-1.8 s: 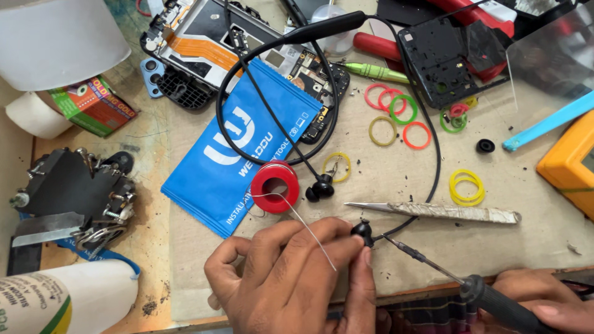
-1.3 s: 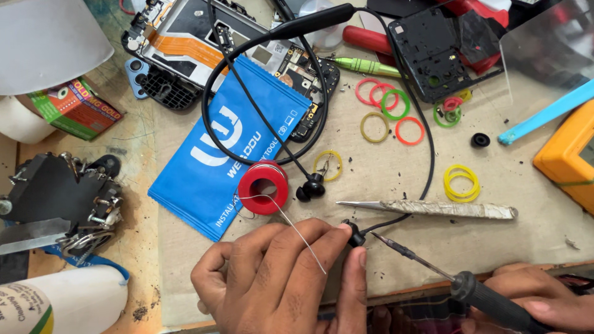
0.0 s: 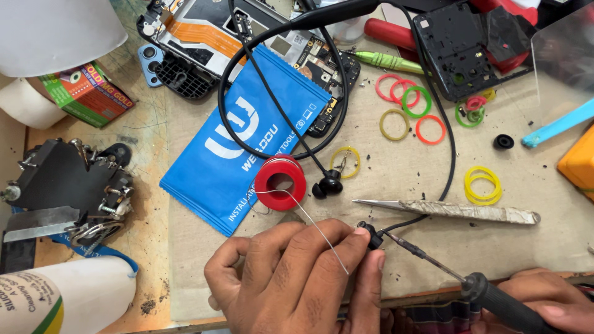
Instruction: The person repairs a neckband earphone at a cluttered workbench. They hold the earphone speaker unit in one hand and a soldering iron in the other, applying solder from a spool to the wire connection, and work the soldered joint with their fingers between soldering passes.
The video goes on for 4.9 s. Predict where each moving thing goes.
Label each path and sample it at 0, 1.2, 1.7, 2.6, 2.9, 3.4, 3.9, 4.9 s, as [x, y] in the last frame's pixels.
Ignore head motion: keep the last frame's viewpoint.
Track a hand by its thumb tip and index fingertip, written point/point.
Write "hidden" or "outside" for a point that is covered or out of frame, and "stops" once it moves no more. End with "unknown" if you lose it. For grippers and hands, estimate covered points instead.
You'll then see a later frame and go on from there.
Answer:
soldering iron: [478, 289] [482, 290] [486, 293] [496, 296] [495, 296] [493, 295] [498, 298] [545, 288]
black earbud on neckband earphone cable: [371, 237] [383, 225] [388, 224] [391, 219] [392, 218] [394, 216] [396, 214] [408, 221]
left hand: [373, 254]/[359, 239] [383, 246]/[367, 229] [388, 245]/[372, 228] unknown
right hand: [536, 306]/[490, 306] [548, 306]/[495, 313] [558, 307]/[505, 312] [549, 320]/[522, 310] [556, 317]/[523, 311] [543, 327]/[527, 306] [548, 315]/[520, 307] [567, 324]/[544, 310]

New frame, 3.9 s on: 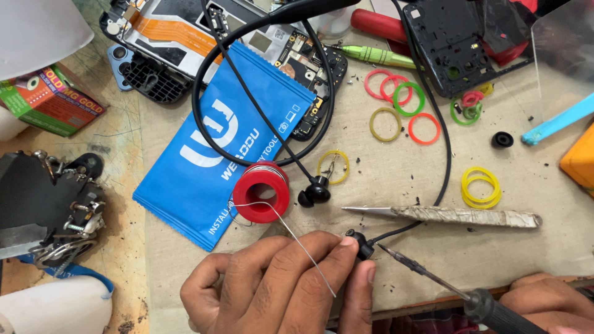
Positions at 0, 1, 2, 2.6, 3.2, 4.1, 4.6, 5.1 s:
soldering iron: [482, 305] [527, 295] [499, 319] [589, 285] [545, 201] [540, 184] hidden hidden
black earbud on neckband earphone cable: [361, 246] [370, 257] [372, 264] [380, 285] [392, 306] [383, 290] [375, 279] [375, 279]
translucent hot glue stick: hidden hidden hidden hidden hidden [231, 292] outside outside
tape-wrapped metal tweezers: [442, 214] [442, 214] [442, 214] [442, 214] [432, 218] [449, 201] [455, 198] [455, 198]
left hand: [359, 267]/[345, 249] [366, 274]/[344, 255] [371, 287]/[355, 277] [281, 279]/[255, 243] outside/[379, 308] [393, 318]/[380, 288] [272, 266]/[245, 227] outside
right hand: [530, 323]/[503, 314] [547, 332]/[525, 318] outside/[529, 327] [546, 329]/[549, 320] [515, 263]/[535, 246] [489, 244]/[523, 224] unknown

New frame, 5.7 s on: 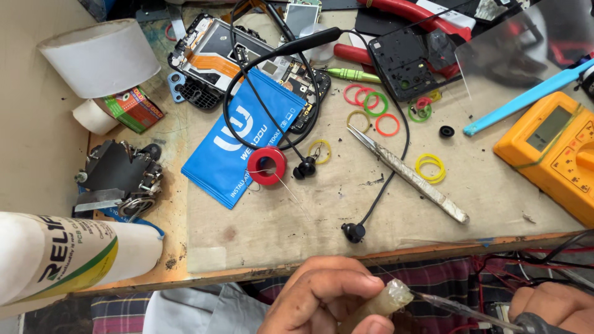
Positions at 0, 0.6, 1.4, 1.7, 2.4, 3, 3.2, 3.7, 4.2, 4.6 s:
soldering iron: [522, 326] [520, 321] [500, 304] [501, 301] [493, 293] [487, 284] [487, 286] [502, 311] [503, 306] [516, 296]
translucent hot glue stick: [379, 305] [380, 299] [371, 289] [369, 288] [364, 286] [365, 274] [361, 270] [368, 282] [368, 283] [354, 277]
left hand: [388, 316]/[369, 288] [388, 309]/[369, 290] [384, 293]/[359, 285] [381, 290]/[357, 282] [385, 293]/[347, 289] [386, 282]/[352, 288] [379, 280]/[348, 291] [371, 295]/[348, 284] [375, 293]/[350, 286] [368, 284]/[346, 275]
right hand: [523, 325]/[516, 306] [529, 326]/[516, 307] [531, 325]/[512, 309] [530, 328]/[508, 311] [531, 321]/[504, 305] [534, 315]/[501, 300] [533, 317]/[498, 302] [534, 312]/[495, 299] [549, 325]/[503, 312] [555, 324]/[507, 313]

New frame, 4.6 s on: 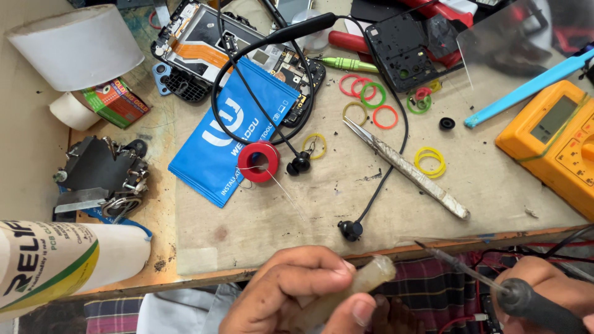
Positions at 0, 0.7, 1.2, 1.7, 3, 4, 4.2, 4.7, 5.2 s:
soldering iron: [515, 297] [495, 307] [486, 302] [479, 293] [454, 276] [482, 291] [493, 291] [485, 294] [479, 290]
translucent hot glue stick: [351, 289] [351, 289] [354, 289] [351, 290] [353, 270] [348, 290] [344, 289] stops
left hand: [365, 294]/[342, 285] [371, 292]/[343, 287] [375, 292]/[348, 286] [370, 291]/[348, 282] [371, 277]/[338, 284] [357, 291]/[349, 276] [352, 290]/[345, 275] [352, 292]/[342, 275] [359, 292]/[346, 277]
right hand: [555, 327]/[505, 315] [549, 317]/[499, 316] [549, 327]/[526, 302] [547, 302]/[520, 289] [512, 278]/[483, 274] [535, 280]/[508, 278] [551, 288]/[527, 283] [551, 296]/[526, 285] [550, 303]/[529, 284]

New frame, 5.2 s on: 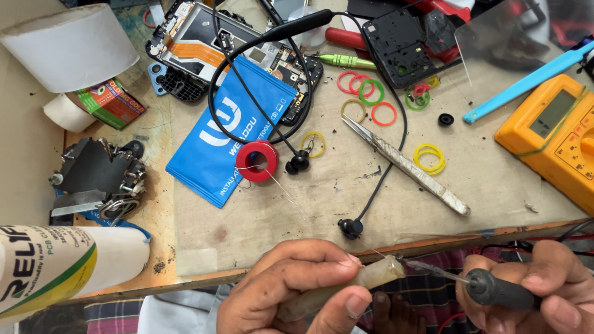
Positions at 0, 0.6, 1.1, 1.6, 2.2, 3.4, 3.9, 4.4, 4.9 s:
soldering iron: [483, 287] [510, 252] [494, 249] [492, 256] [465, 264] [457, 265] [458, 269] [454, 270] [460, 265]
black earbud on neckband earphone cable: [351, 228] [351, 228] [350, 217] [345, 218] [340, 217] [339, 209] [340, 209] [340, 210] [343, 213]
translucent hot glue stick: [345, 286] [260, 221] [260, 210] stops
left hand: [362, 291]/[348, 276] [275, 208]/[262, 198] [364, 239]/[351, 224] [354, 231]/[339, 211] [348, 230]/[330, 214] [354, 222]/[333, 209] [354, 221]/[332, 207] [353, 222]/[334, 209] [355, 225]/[336, 210]
right hand: [554, 298]/[533, 280] [568, 292]/[545, 271] [564, 290]/[556, 260] [560, 275]/[531, 257] [520, 275]/[498, 287] [501, 267]/[487, 288] [501, 271]/[490, 285] [499, 272]/[488, 283] [504, 267]/[497, 283]

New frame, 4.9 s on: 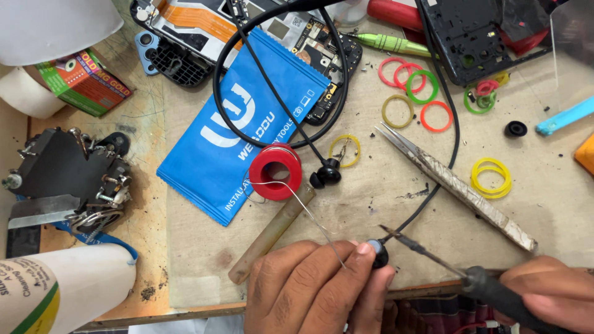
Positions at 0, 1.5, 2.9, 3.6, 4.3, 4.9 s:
soldering iron: [479, 283] [480, 296] [513, 307] [555, 312] [544, 312] [538, 315]
black earbud on neckband earphone cable: [378, 253] [373, 250] [375, 252] [399, 275] [389, 270] [398, 276]
left hand: [388, 266]/[370, 252] [384, 266]/[365, 249] [385, 266]/[374, 260] [420, 297]/[384, 282] [401, 281]/[382, 275] [418, 303]/[399, 288]
right hand: [531, 292]/[518, 307] [532, 305]/[518, 312] [564, 305]/[541, 324] [581, 325]/outside [583, 326]/outside [583, 332]/outside

